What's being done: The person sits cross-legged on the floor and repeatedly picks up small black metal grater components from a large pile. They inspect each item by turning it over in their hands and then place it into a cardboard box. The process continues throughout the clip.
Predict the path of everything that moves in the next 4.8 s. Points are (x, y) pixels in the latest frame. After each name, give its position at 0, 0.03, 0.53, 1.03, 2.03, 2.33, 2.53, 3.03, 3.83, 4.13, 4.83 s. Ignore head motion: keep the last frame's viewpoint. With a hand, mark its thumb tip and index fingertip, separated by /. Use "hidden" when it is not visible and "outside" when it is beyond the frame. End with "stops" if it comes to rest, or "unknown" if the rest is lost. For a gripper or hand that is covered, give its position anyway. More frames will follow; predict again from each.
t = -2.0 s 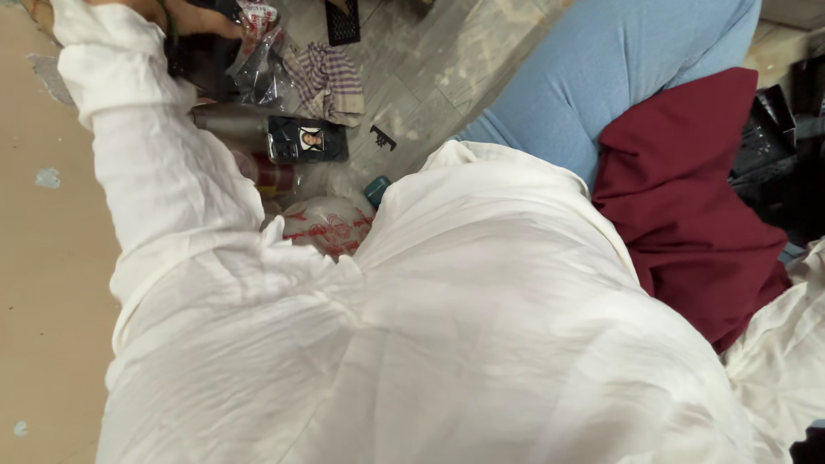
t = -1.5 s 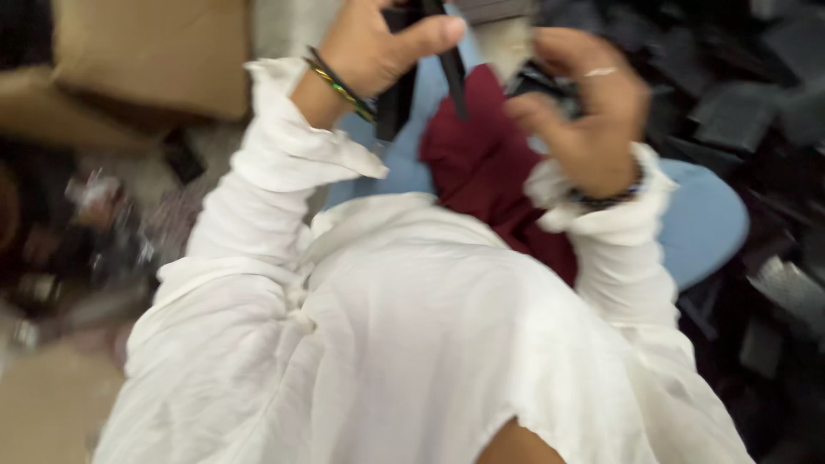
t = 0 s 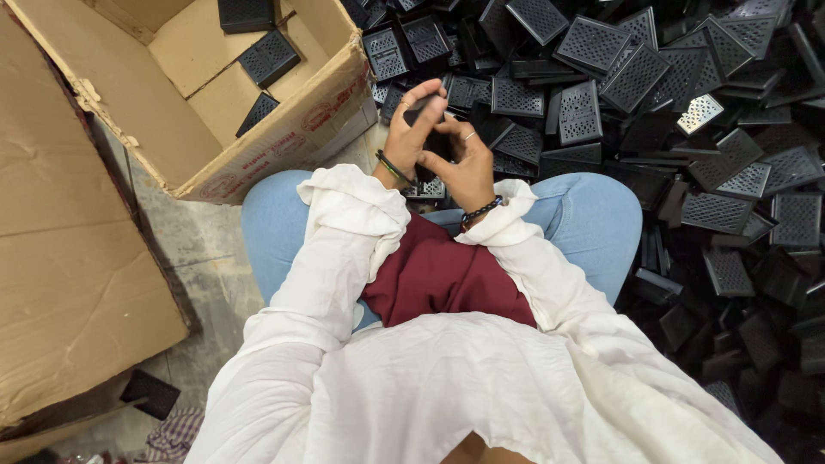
black perforated grater piece: (431, 124) (431, 125) (428, 115) (363, 87) (201, 16) stops
black perforated grater piece: hidden hidden hidden hidden (403, 144) (417, 135) (419, 132) (424, 108) (436, 88) (408, 113) (410, 113)
left hand: (425, 100)/(437, 84) (433, 103)/(437, 84) (424, 92)/(421, 82) (256, 9)/outside (421, 97)/(412, 87) (422, 97)/(431, 97) (409, 89)/(426, 102) (353, 67)/(410, 68) (367, 80)/(413, 84) (357, 76)/(405, 71) (411, 87)/(410, 61)
right hand: (419, 154)/(434, 127) (419, 154)/(433, 126) (454, 128)/(452, 114) (424, 205)/(424, 181) (497, 71)/(505, 61) (427, 151)/(437, 132) (428, 157)/(438, 133) (427, 136)/(442, 104) (431, 110)/(448, 87) (412, 144)/(422, 116) (443, 126)/(444, 111)

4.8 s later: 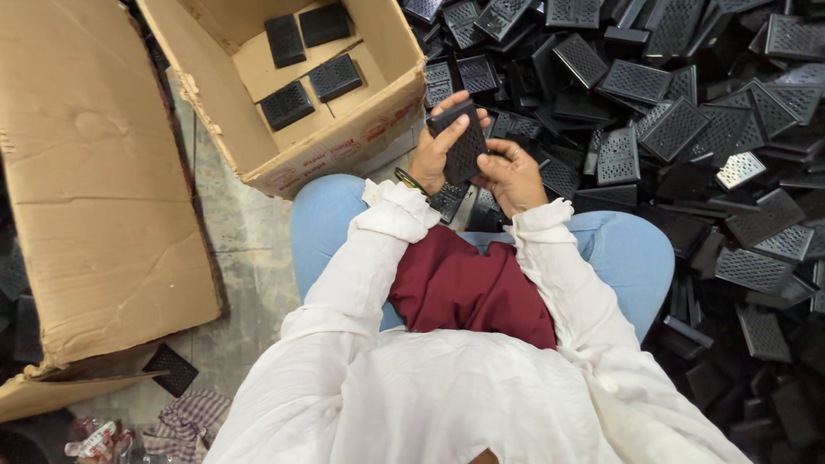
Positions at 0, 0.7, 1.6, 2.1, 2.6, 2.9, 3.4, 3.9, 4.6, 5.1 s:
black perforated grater piece: (460, 142) (260, 74) (257, 66) stops
black perforated grater piece: hidden hidden (443, 158) (466, 158) (458, 143) (455, 142) (458, 144) (395, 103) (279, 28) (279, 28)
black perforated grater piece: hidden hidden hidden hidden hidden hidden (448, 200) (445, 193) (448, 155) (447, 172)
left hand: (464, 119)/(465, 97) (414, 102)/(439, 115) (456, 120)/(447, 114) (481, 138)/(487, 135) (410, 102)/(454, 103) (419, 105)/(457, 105) (457, 119)/(461, 95) unknown
right hand: (487, 158)/(489, 144) (466, 147)/(464, 142) (527, 155)/(523, 143) (479, 172)/(486, 147) (448, 177)/(464, 151) (448, 177)/(465, 152) (478, 158)/(482, 140) (446, 215)/(436, 207) (527, 121)/(531, 105) (505, 136)/(511, 117)

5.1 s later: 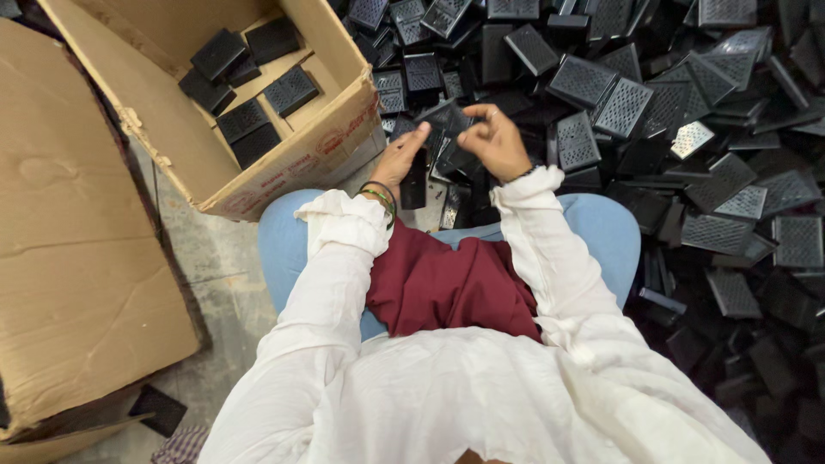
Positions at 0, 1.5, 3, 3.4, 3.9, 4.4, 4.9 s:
black perforated grater piece: (414, 174) (419, 147) (227, 92) stops
black perforated grater piece: hidden hidden (412, 146) (410, 163) (429, 133) (419, 152) (412, 143)
left hand: (425, 128)/(430, 133) (414, 118)/(420, 101) (432, 125)/(423, 122) (417, 130)/(409, 116) (426, 122)/(431, 123) (372, 104)/(421, 104) (403, 111)/(413, 96)
right hand: (465, 132)/(469, 113) (445, 159)/(442, 149) (425, 168)/(430, 158) (534, 107)/(539, 95) (428, 155)/(452, 120) (415, 174)/(426, 145) (435, 159)/(431, 145)

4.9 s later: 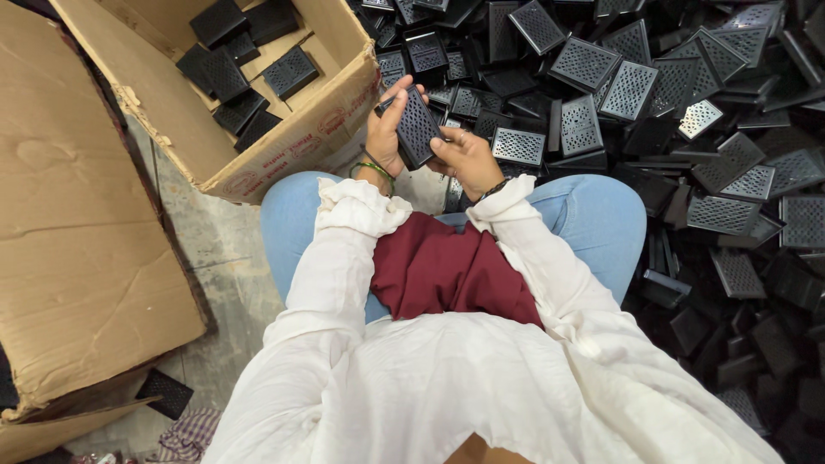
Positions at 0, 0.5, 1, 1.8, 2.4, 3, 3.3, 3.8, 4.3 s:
black perforated grater piece: (412, 126) (452, 89) (206, 45) (237, 54) stops
black perforated grater piece: hidden hidden hidden (482, 99) (411, 109) (412, 133) (410, 135) (426, 127) (432, 132)
left hand: (404, 92)/(414, 77) (449, 132)/(444, 117) (385, 61)/(397, 59) (427, 104)/(417, 90) (413, 104)/(398, 69) (396, 66)/(413, 90) (395, 67)/(412, 89) (394, 71)/(423, 86) (409, 89)/(435, 92)
right hand: (437, 142)/(432, 128) (474, 112)/(479, 97) (511, 114)/(522, 103) (467, 113)/(479, 103) (499, 95)/(513, 84) (457, 161)/(476, 129) (449, 163)/(458, 137) (424, 136)/(433, 107) (429, 145)/(436, 115)

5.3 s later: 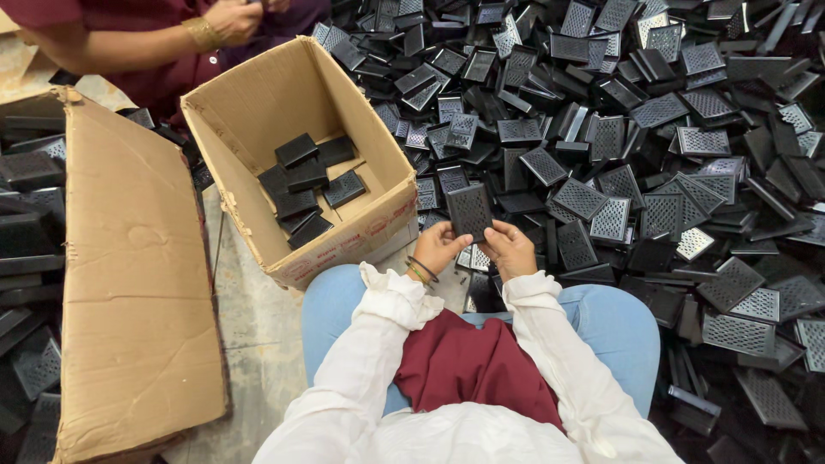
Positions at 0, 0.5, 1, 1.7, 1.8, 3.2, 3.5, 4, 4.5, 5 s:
black perforated grater piece: (469, 213) (284, 188) (327, 170) stops
black perforated grater piece: hidden hidden (475, 251) (444, 246) (438, 246) (446, 239) (451, 239) (446, 235) (457, 202) (286, 212)
left hand: (472, 236)/(466, 225) (417, 193)/(428, 194) (429, 213)/(432, 212) (445, 216)/(446, 212) (441, 221)/(438, 205) (413, 201)/(450, 207) (433, 208)/(453, 208) (444, 208)/(451, 202) (457, 216)/(450, 214) (447, 202)/(458, 210)
right hand: (493, 230)/(492, 221) (453, 271)/(459, 227) (454, 265)/(458, 258) (468, 251)/(468, 247) (475, 251)/(480, 238) (448, 256)/(459, 235) (444, 260)/(455, 238) (469, 245)/(462, 239) (485, 230)/(482, 221) (449, 289)/(437, 272)

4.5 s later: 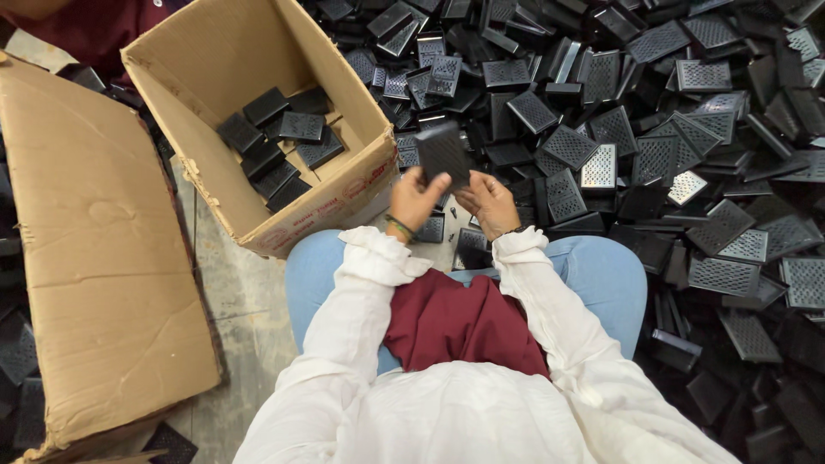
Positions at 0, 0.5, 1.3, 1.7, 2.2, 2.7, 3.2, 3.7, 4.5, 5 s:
black perforated grater piece: (442, 155) (261, 175) (255, 160) stops
black perforated grater piece: hidden hidden (413, 186) (419, 187) (411, 184) (410, 192) (439, 202) (436, 194) (430, 198) (446, 143)
left hand: (443, 170)/(435, 168) (431, 155)/(443, 163) (429, 164)/(425, 170) (438, 166)/(433, 174) (429, 161)/(425, 168) (421, 171)/(414, 166) (428, 167)/(447, 181) (397, 160)/(430, 161) (422, 166)/(430, 157) (449, 175)/(440, 172)
right hand: (473, 183)/(469, 173) (439, 245)/(426, 229) (469, 256)/(456, 225) (480, 253)/(467, 231) (483, 229)/(471, 217) (481, 204)/(475, 191) (458, 211)/(463, 195) (440, 212)/(448, 193) (456, 207)/(452, 196) (493, 179)/(490, 171)

